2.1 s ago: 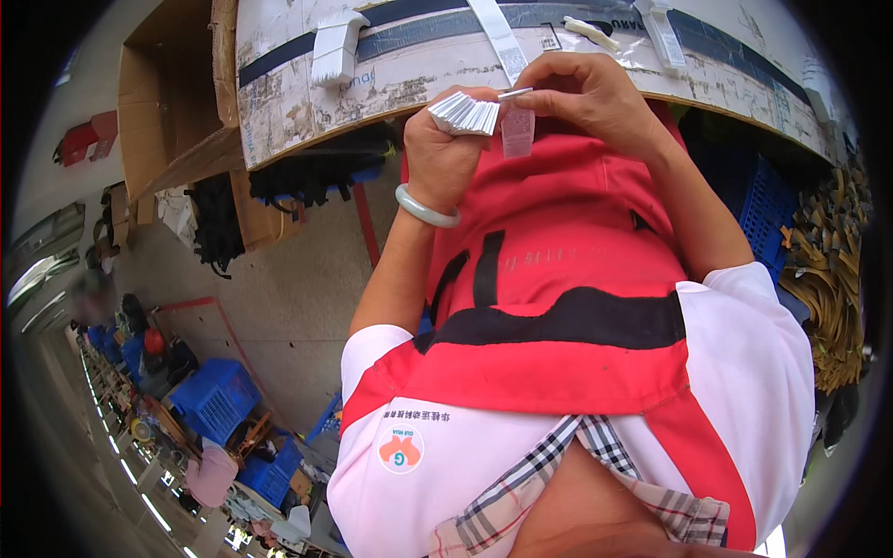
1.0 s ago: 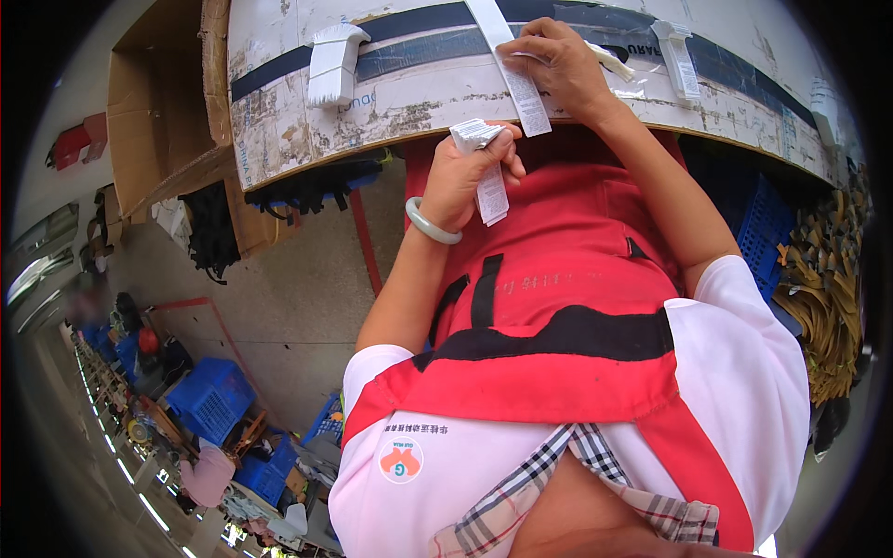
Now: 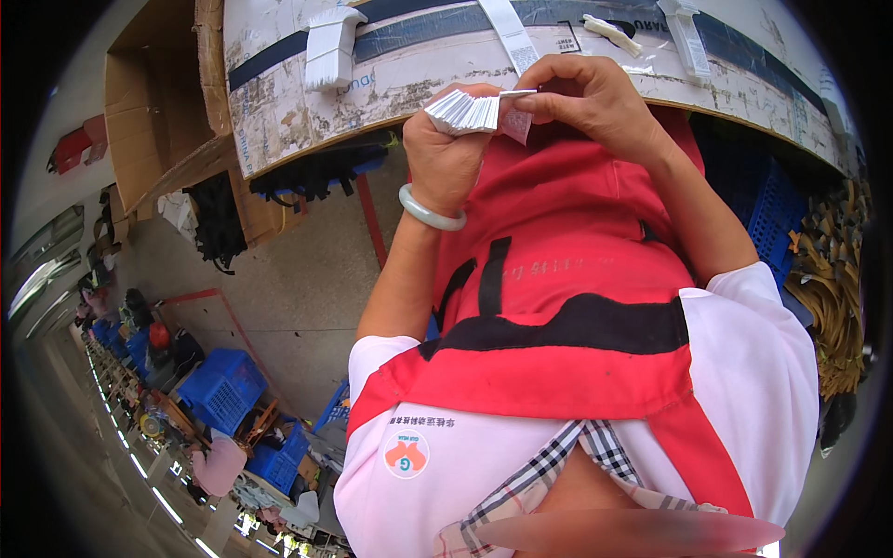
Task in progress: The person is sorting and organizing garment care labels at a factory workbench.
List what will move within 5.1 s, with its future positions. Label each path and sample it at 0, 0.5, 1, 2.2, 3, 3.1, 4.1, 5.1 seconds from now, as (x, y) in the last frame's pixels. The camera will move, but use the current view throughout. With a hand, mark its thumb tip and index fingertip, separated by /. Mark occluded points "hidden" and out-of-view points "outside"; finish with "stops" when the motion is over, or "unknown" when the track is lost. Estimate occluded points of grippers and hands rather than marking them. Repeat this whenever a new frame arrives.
bundle of folded white care labels: (463, 113) (463, 118) (483, 137) (453, 103) (461, 109) (463, 111) (473, 124) (470, 107)
white care label: (516, 114) (517, 121) (513, 155) hidden hidden hidden hidden hidden
white care label: hidden hidden hidden (509, 78) (511, 121) (512, 122) (505, 157) hidden
left hand: (504, 111)/(498, 93) (506, 116)/(499, 99) (488, 100)/(523, 110) (485, 89)/(471, 64) (499, 106)/(496, 90) (503, 106)/(499, 90) (485, 96)/(517, 107) (500, 108)/(500, 94)
right hand: (526, 101)/(520, 97) (525, 104)/(521, 102) (515, 119)/(514, 119) (515, 68)/(513, 55) (521, 98)/(517, 86) (522, 98)/(519, 89) (514, 114)/(510, 115) (525, 89)/(517, 75)

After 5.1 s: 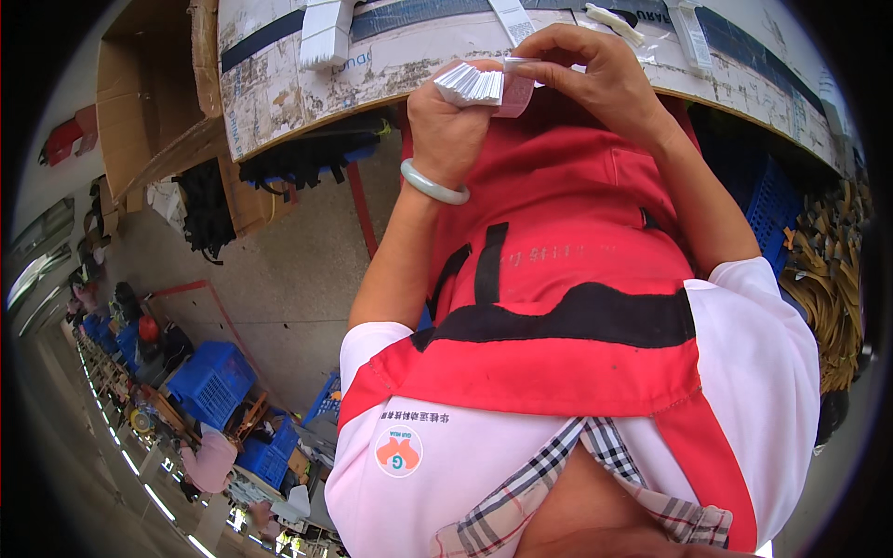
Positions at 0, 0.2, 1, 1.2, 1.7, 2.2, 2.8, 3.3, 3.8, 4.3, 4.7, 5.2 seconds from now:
bundle of folded white care labels: (470, 86) (467, 89) (465, 98) (476, 105) (470, 103) (463, 84) (464, 89) (485, 109) (474, 93) (462, 87) (462, 90) (462, 94)
white care label: (515, 88) (517, 90) (531, 151) (501, 133) hidden hidden hidden hidden hidden hidden hidden hidden
white care label: hidden hidden hidden hidden (515, 23) (511, 87) (518, 106) (504, 145) hidden hidden hidden hidden
white care label: hidden hidden hidden hidden hidden hidden hidden hidden (520, 40) (510, 101) (513, 104) (511, 109)
left hand: (501, 88)/(502, 74) (506, 85)/(504, 71) (495, 79)/(507, 87) (488, 76)/(518, 90) (502, 98)/(506, 86) (490, 84)/(493, 61) (502, 89)/(500, 76) (516, 93)/(525, 94) (518, 95)/(514, 84) (494, 89)/(497, 73) (502, 88)/(498, 72) (503, 90)/(499, 75)
right hand: (529, 70)/(520, 56) (527, 78)/(518, 66) (535, 113)/(535, 118) (513, 91)/(511, 97) (522, 28)/(518, 20) (523, 67)/(520, 54) (520, 78)/(520, 72) (513, 86)/(510, 81) (519, 28)/(516, 17) (527, 75)/(518, 59) (527, 78)/(519, 65) (524, 79)/(519, 76)

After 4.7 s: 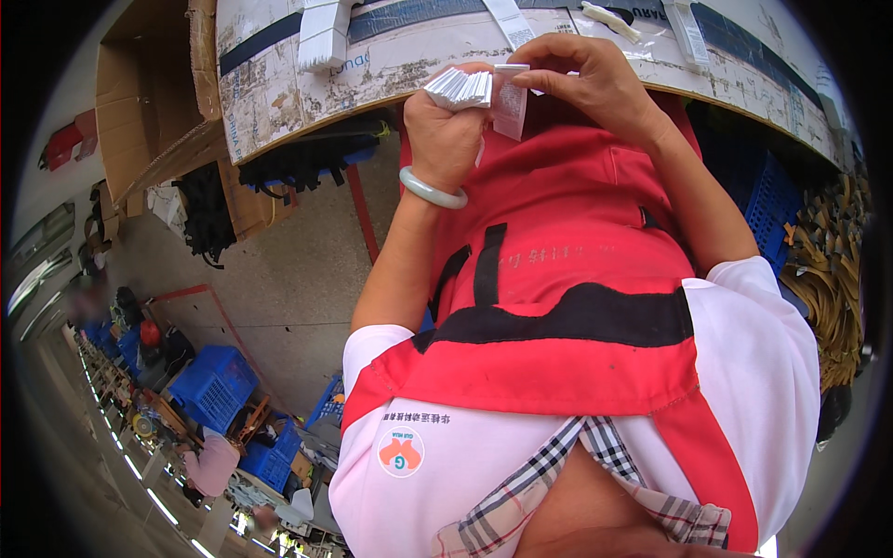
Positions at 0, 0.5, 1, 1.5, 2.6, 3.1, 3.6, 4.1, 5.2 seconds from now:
bundle of folded white care labels: (459, 89) (459, 93) (476, 110) (478, 102) (463, 94) (480, 120) (478, 114) (486, 126) (490, 109)
white care label: (511, 102) (509, 108) (504, 138) hidden hidden hidden hidden hidden hidden
white care label: hidden hidden hidden (517, 31) (511, 107) (512, 136) hidden hidden hidden
left hand: (499, 86)/(495, 71) (500, 88)/(496, 73) (475, 75)/(517, 91) (516, 96)/(518, 92) (501, 88)/(498, 74) (480, 78)/(520, 91) (505, 104)/(510, 105) (523, 122)/(523, 124) (529, 110)/(528, 104)
right hand: (524, 76)/(516, 63) (521, 77)/(516, 74) (509, 88)/(505, 87) (514, 19)/(514, 9) (520, 81)/(517, 79) (511, 92)/(505, 92) (509, 115)/(486, 84) (508, 112)/(506, 104) (524, 67)/(515, 56)

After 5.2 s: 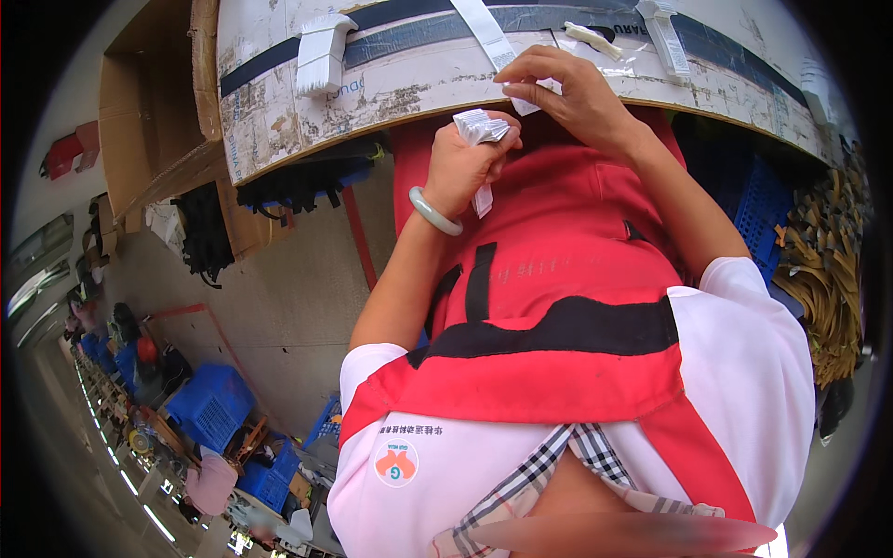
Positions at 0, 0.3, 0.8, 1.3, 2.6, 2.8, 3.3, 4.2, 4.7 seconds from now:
bundle of folded white care labels: (480, 131) (458, 37) (483, 53) (485, 97) (469, 105) (460, 108) (473, 114) (456, 99) (457, 105)
white care label: hidden hidden hidden hidden (515, 122) (528, 155) hidden hidden hidden
white care label: hidden hidden hidden hidden hidden hidden (521, 57) (505, 107) (506, 108)
left hand: (517, 131)/(516, 125) (473, 41)/(464, 24) (498, 64)/(499, 48) (514, 100)/(510, 86) (506, 104)/(502, 95) (498, 98)/(505, 101) (506, 103)/(511, 102) (491, 101)/(489, 85) (498, 102)/(495, 89)
right hand: (512, 89)/(503, 79) (517, 48)/(509, 29) (582, 36)/(582, 25) (557, 83)/(554, 73) (523, 101)/(520, 98) (532, 126)/(531, 129) (528, 47)/(526, 37) (518, 84)/(510, 74) (517, 94)/(512, 89)

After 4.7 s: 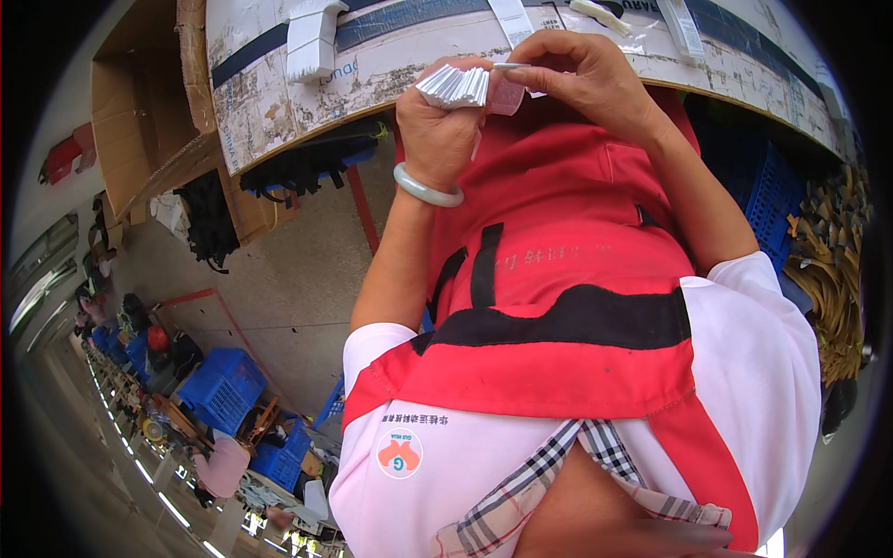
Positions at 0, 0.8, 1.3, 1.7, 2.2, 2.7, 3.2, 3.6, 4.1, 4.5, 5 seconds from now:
bundle of folded white care labels: (453, 88) (462, 95) (476, 105) (452, 87) (455, 86) (448, 91) (469, 105) (470, 102) (459, 82) (454, 88) (463, 99)
white care label: (507, 89) (534, 144) (495, 151) hidden hidden hidden hidden hidden hidden hidden hidden
white care label: hidden hidden hidden (510, 53) (505, 84) (500, 98) (503, 137) (494, 147) hidden hidden hidden
white care label: hidden hidden hidden hidden hidden hidden hidden (520, 34) (504, 72) (507, 99) (512, 146)
left hand: (497, 83)/(494, 69) (498, 84)/(502, 85) (506, 93)/(516, 89) (492, 80)/(484, 62) (497, 84)/(493, 68) (493, 83)/(488, 72) (470, 71)/(510, 87) (500, 88)/(509, 82) (490, 77)/(485, 62) (498, 84)/(492, 70) (485, 68)/(507, 79)
right hand: (518, 75)/(512, 69) (529, 113)/(530, 114) (518, 54)/(512, 46) (524, 37)/(521, 30) (523, 74)/(514, 64) (522, 81)/(516, 73) (505, 92)/(502, 93) (513, 28)/(506, 16) (515, 61)/(503, 47) (515, 75)/(511, 68) (512, 93)/(509, 99)

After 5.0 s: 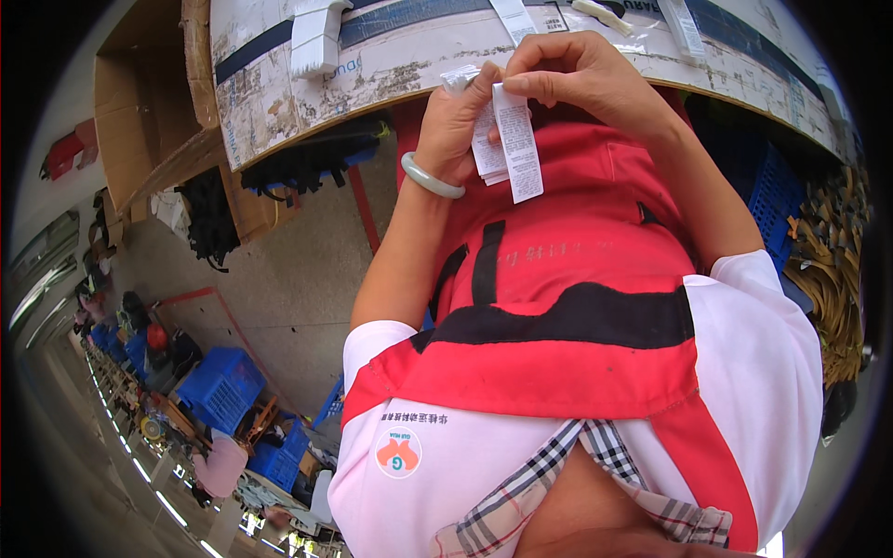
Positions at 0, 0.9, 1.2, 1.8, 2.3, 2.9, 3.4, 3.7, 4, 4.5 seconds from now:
bundle of folded white care labels: (469, 95) (465, 74) (461, 77) (459, 83) (473, 100) (479, 89) (465, 79) (463, 83) (464, 86) (468, 89)
white care label: hidden (503, 89) (511, 98) (510, 90) (512, 128) hidden hidden hidden hidden hidden
white care label: hidden hidden hidden hidden hidden (525, 29) (519, 93) (518, 99) (523, 104) (519, 106)
left hand: (491, 64)/(513, 76) (497, 70)/(493, 54) (499, 80)/(499, 65) (501, 78)/(497, 66) (478, 69)/(506, 77) (517, 87)/(516, 81) (504, 79)/(500, 64) (505, 81)/(503, 68) (506, 86)/(503, 70) (510, 87)/(508, 75)
right hand: (518, 89)/(515, 95) (519, 55)/(511, 44) (527, 63)/(520, 52) (522, 72)/(518, 64) (509, 82)/(504, 83) (519, 16)/(521, 8) (526, 65)/(518, 57) (523, 72)/(523, 69) (524, 74)/(522, 69) (525, 82)/(525, 79)

